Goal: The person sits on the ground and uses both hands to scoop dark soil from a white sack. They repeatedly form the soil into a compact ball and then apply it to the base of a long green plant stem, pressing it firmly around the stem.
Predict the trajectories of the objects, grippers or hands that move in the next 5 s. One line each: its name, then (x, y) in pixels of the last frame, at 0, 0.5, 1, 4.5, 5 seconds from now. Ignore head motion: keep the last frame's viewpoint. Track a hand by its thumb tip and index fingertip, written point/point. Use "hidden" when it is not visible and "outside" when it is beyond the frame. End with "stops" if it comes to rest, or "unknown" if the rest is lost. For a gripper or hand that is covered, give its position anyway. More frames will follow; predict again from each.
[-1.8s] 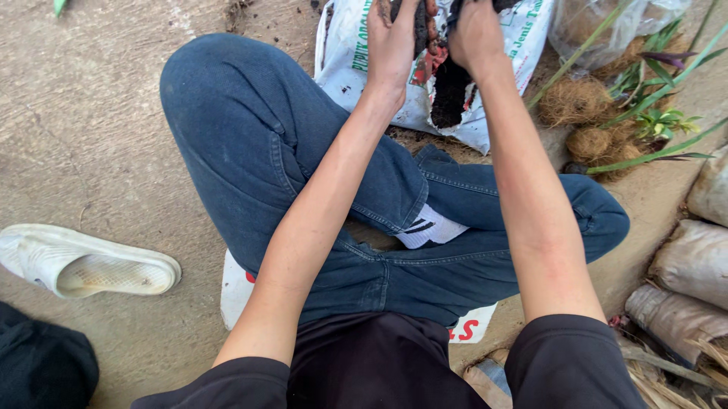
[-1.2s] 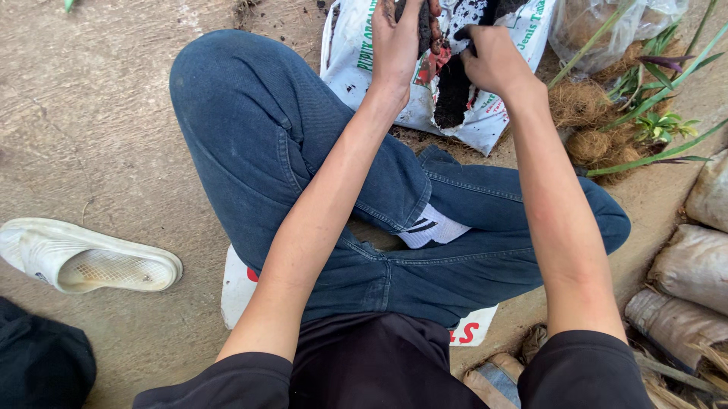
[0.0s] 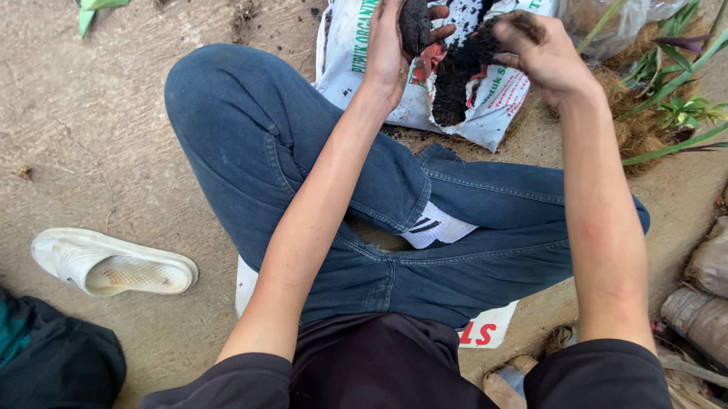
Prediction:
dark soil ball: (414, 25) (441, 16) (494, 53) (491, 77) (475, 71)
left hand: outside outside (490, 29)/(488, 18) (390, 0)/(377, 20) (464, 50)/(449, 40)
right hand: (501, 29)/(495, 20) (517, 39)/(503, 34) (539, 34)/(502, 21) (519, 44)/(496, 63) unknown

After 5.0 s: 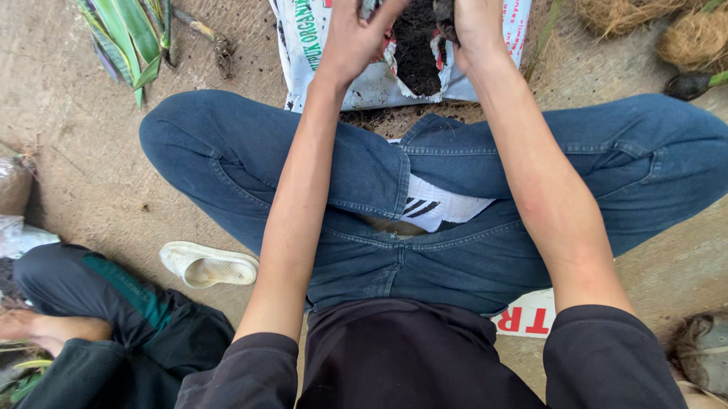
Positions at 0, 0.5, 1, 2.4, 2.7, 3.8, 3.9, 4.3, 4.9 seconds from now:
dark soil ball: (435, 12) (417, 14) (410, 13) outside outside outside outside outside outside
left hand: (397, 1)/outside (405, 8)/(390, 5) (403, 7)/outside outside outside outside outside outside outside

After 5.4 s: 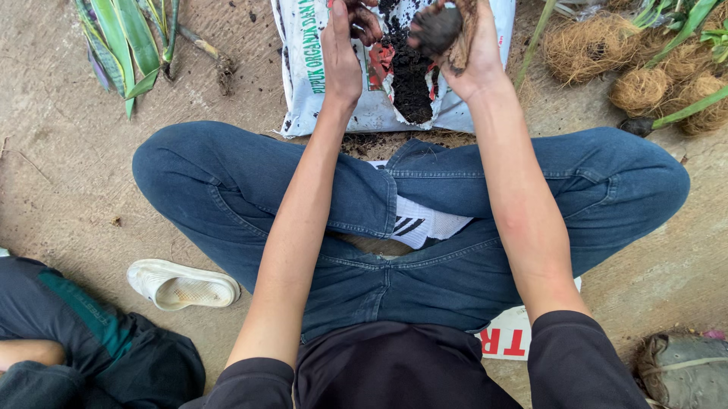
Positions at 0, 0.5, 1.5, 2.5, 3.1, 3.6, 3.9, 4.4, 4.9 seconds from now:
dark soil ball: (439, 30) (454, 37) (452, 24) (447, 44) (434, 18) (487, 12) (456, 51) (452, 38) (395, 33)
left hand: (335, 11)/(373, 13) (337, 12)/(372, 28) (333, 13)/(371, 25) (339, 15)/(374, 37) (333, 12)/(370, 34) (330, 15)/(369, 38) (333, 19)/(370, 38) (337, 19)/(373, 39) (373, 25)/(394, 2)
right hand: outside/(443, 10) outside/(451, 31) outside (469, 0)/(453, 36) outside outside outside/(461, 28) (486, 1)/(448, 12) (438, 14)/(411, 8)

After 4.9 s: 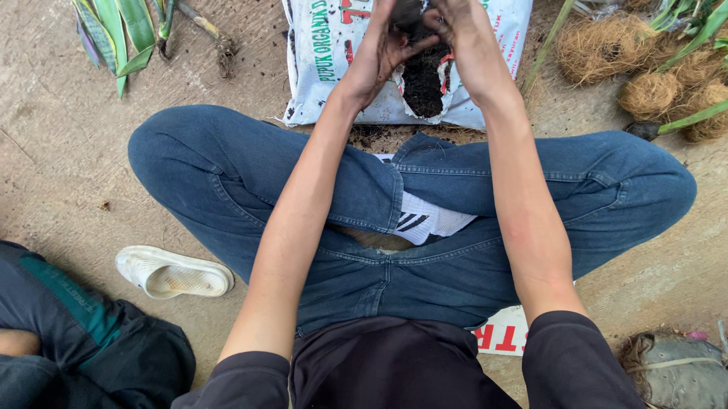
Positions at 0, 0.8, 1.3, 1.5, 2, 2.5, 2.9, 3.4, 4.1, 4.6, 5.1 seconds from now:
dark soil ball: (408, 16) (386, 26) (383, 36) (399, 40) (391, 40) (407, 40) (391, 38) (392, 42) (412, 48) stops
left hand: (385, 7)/outside outside/(395, 15) (362, 7)/(392, 15) (388, 10)/(406, 31) (378, 9)/(395, 16) (395, 15)/(414, 32) (392, 9)/(412, 24) (383, 11)/(399, 21) (398, 27)/(415, 45) (390, 18)/(407, 38) (394, 12)/(410, 25)
right hand: outside (395, 69)/(407, 41) (396, 87)/(402, 71) (398, 75)/(404, 59) (414, 76)/(415, 63) (409, 75)/(406, 60) (417, 79)/(420, 67) (415, 79)/(415, 68) (400, 77)/(402, 66) (405, 76)/(406, 66) (416, 76)/(419, 62)

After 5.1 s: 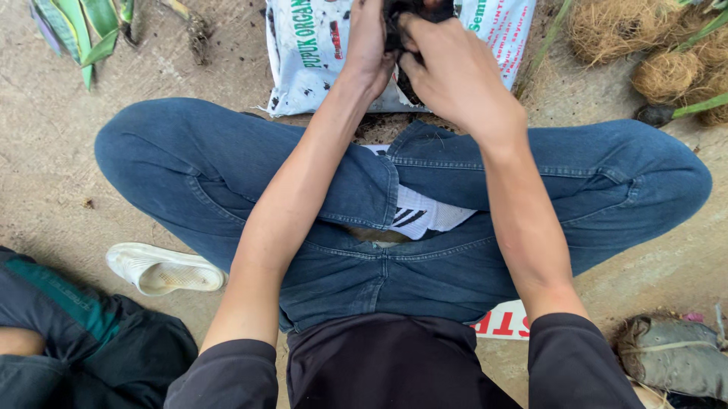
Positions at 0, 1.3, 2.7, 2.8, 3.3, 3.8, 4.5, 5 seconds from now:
dark soil ball: (403, 17) (409, 15) outside outside outside outside (439, 6) (428, 21)
long green plant stem: (549, 36) (549, 36) (549, 36) (536, 0) (575, 4) (403, 12) (163, 119) (37, 182)
left hand: outside outside outside outside outside (422, 17)/outside (485, 38)/outside (469, 64)/(464, 6)
right hand: (410, 58)/(413, 41) (406, 52)/(414, 43) outside outside outside outside outside outside

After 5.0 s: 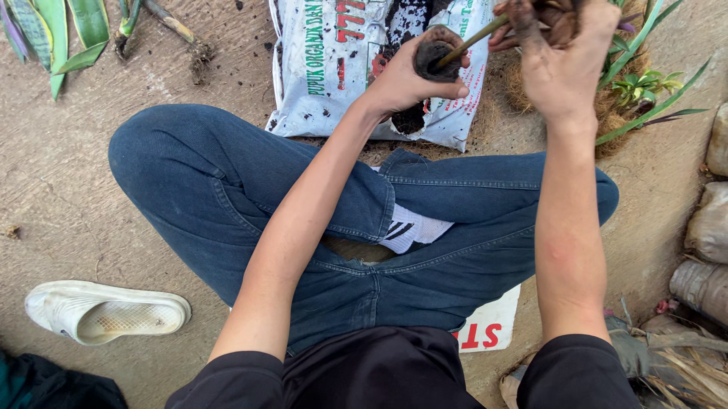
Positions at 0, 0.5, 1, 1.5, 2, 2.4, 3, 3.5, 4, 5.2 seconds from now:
dark soil ball: (436, 60) (432, 61) (416, 52) (356, 31) (336, 13) (319, 23) (335, 20) (342, 16) (335, 11) (326, 16)
long green plant stem: (503, 20) (487, 9) (575, 15) (528, 117) (474, 97) (443, 81) (451, 95) (460, 86) (455, 95) (450, 87)
left hand: (467, 95)/(463, 55) (446, 45)/(451, 43) (419, 13)/(429, 29) outside/(349, 4) outside outside/(307, 10) outside/(323, 8) outside/(331, 0) outside outside
right hand: (522, 10)/(513, 4) (501, 0)/outside (503, 34)/(507, 27) (432, 70)/(440, 65) (422, 59)/(429, 55) (407, 57)/(414, 53) (415, 60)/(420, 56) (424, 57)/(429, 52) (426, 52)/(423, 49) (425, 54)/(418, 50)

